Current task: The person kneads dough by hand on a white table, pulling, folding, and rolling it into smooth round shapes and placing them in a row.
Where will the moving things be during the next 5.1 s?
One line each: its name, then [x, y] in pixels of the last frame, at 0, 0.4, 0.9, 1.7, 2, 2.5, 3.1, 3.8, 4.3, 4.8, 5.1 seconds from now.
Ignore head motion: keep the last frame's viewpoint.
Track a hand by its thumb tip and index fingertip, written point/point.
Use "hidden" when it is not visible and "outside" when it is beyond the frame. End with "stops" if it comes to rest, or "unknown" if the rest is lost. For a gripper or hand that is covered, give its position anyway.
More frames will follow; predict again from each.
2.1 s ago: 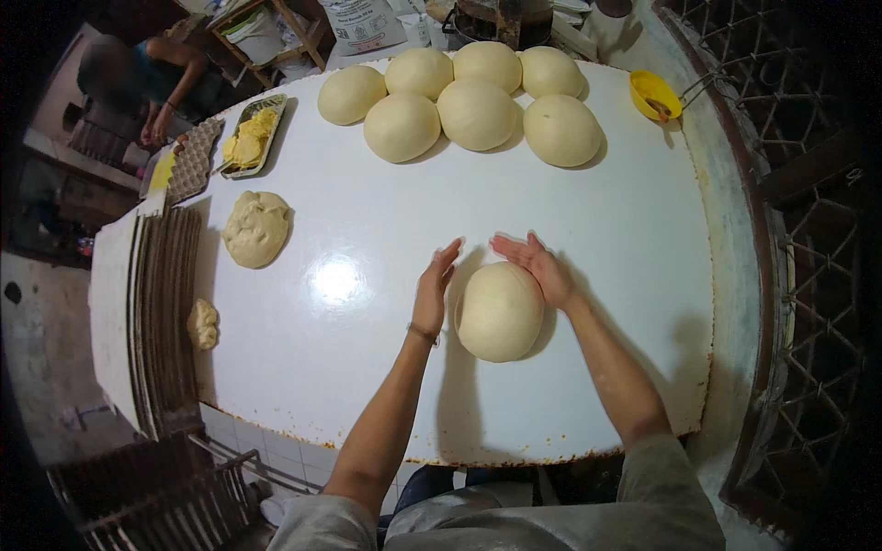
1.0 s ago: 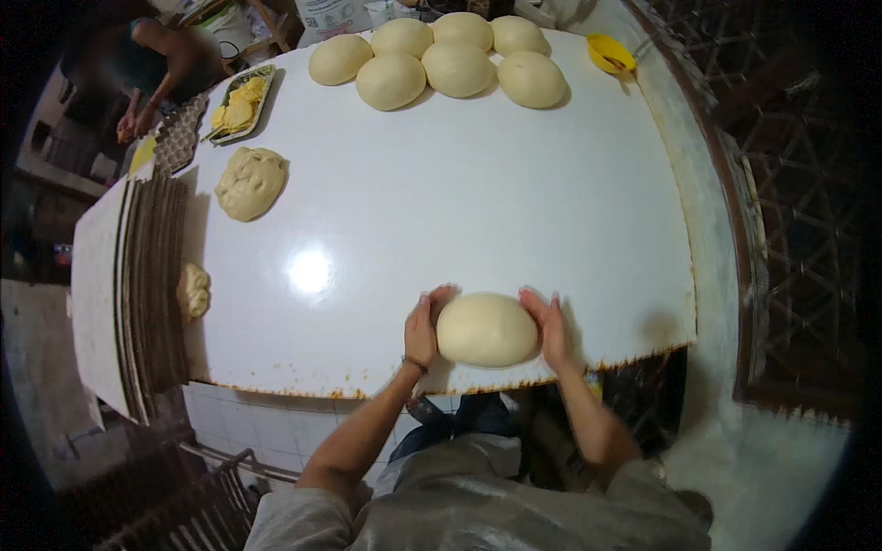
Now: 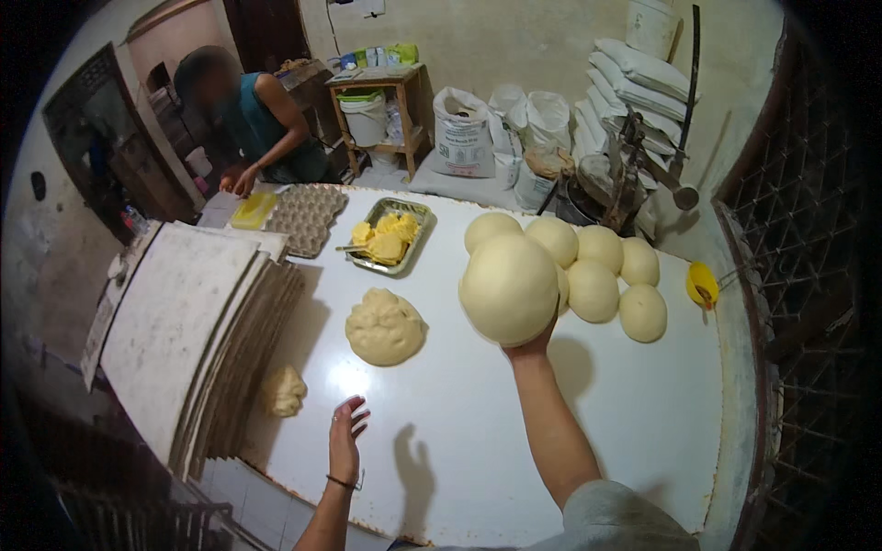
smooth round dough ball: [509, 289] [474, 280] stops
large piece of pale dough: [384, 328] [384, 328] [386, 327] [704, 517] [534, 530] [535, 497] [578, 487] [531, 530] [538, 485] [637, 503] [635, 490]
left hand: [343, 410]/[359, 401] [402, 391]/[388, 360] [390, 336]/[385, 325] [626, 513]/[690, 528] outside/[521, 550] [553, 523]/[571, 485] [559, 519]/[559, 483] [499, 531]/[494, 509] [565, 497]/[547, 474] [600, 531]/[606, 502] [574, 545]/[582, 520]
right hand: [548, 288]/[522, 266] [528, 398]/[534, 387] [521, 449]/[524, 443] [671, 506]/[714, 491] outside/[535, 546] [545, 473]/[547, 443] [580, 495]/[587, 468] [545, 538]/[560, 524] [591, 488]/[586, 484] [627, 500]/[638, 469] [606, 528]/[628, 504]

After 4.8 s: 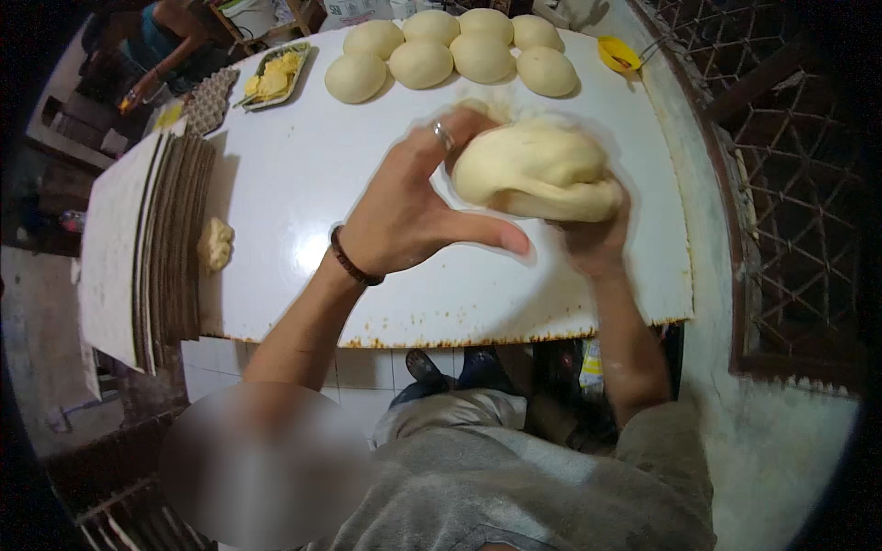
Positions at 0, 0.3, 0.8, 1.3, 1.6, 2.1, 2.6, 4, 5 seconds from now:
large piece of pale dough: [532, 168] [550, 184] [483, 282] [482, 258] [592, 128] [496, 328] [498, 255] stops
left hand: [491, 208]/[481, 167] [502, 280]/[496, 237] [490, 247]/[465, 218] [507, 213]/[494, 229] [529, 189]/[526, 136] [470, 368]/[466, 337] [518, 241]/[507, 224] [525, 271]/[516, 244] [524, 272]/[518, 246]
right hand: [536, 191]/[539, 157] [548, 267]/[563, 230] [498, 248]/[513, 232] [517, 249]/[503, 248] [584, 178]/[606, 133] [500, 365]/[508, 357] unknown

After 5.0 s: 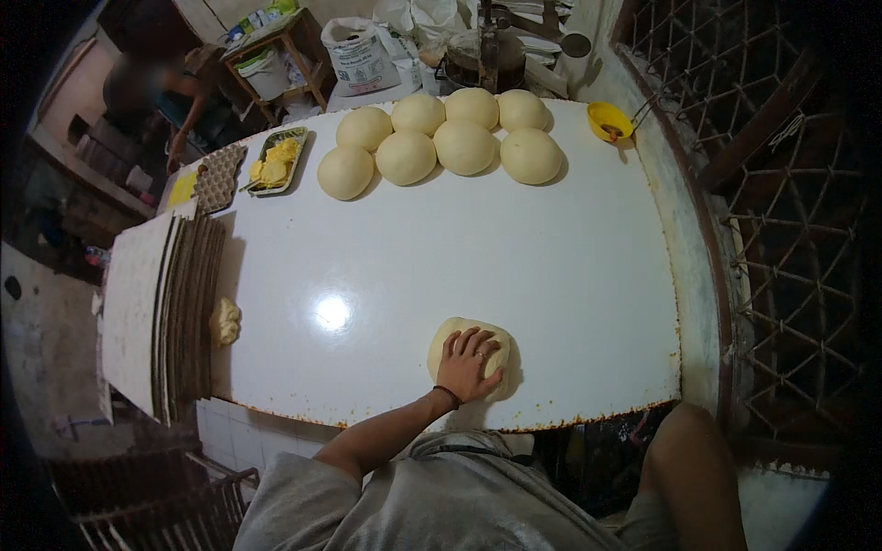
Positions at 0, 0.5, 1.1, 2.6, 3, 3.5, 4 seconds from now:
large piece of pale dough: [469, 354] [470, 355] [469, 354] [479, 356] [494, 339] [501, 296] [474, 383]
left hand: [497, 371]/[493, 345] [499, 373]/[495, 346] [499, 372]/[495, 346] [476, 326]/[474, 303] [455, 299]/[479, 300] [472, 270]/[479, 273] [438, 362]/[441, 344]

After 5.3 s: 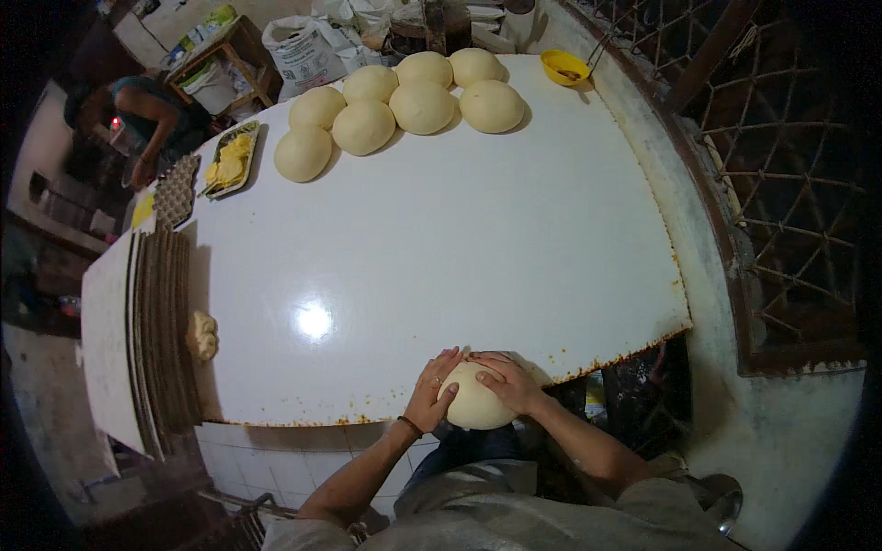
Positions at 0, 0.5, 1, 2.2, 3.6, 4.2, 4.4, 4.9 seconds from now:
large piece of pale dough: [477, 395] [493, 339] [488, 256] [496, 293] [500, 339] [558, 210] [552, 88] [527, 87]
left hand: [454, 375]/[458, 348] [451, 311]/[463, 299] [457, 202]/[469, 213] [459, 292]/[463, 277] [450, 319]/[465, 306] [479, 239]/[478, 237] [484, 235]/[476, 226] [473, 221]/[458, 212]
right hand: [473, 367]/[469, 352] [526, 306]/[497, 306] [504, 205]/[487, 218] [517, 244]/[487, 252] [540, 304]/[517, 300] [576, 184]/[547, 180] [583, 84]/[559, 74] [567, 120]/[581, 107]

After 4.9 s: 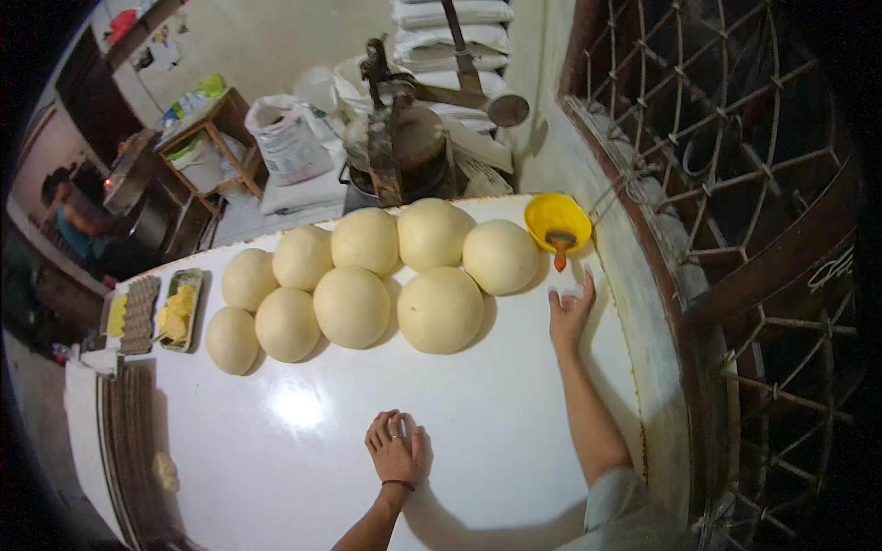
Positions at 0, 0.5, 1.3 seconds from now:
orange-handled pastry brush: [561, 249] [560, 213] [511, 256]
left hand: [414, 433]/[398, 419] [376, 436]/[370, 426] [291, 463]/[279, 461]
right hand: [553, 292]/[573, 274] [555, 214]/[563, 214] [517, 244]/[519, 239]

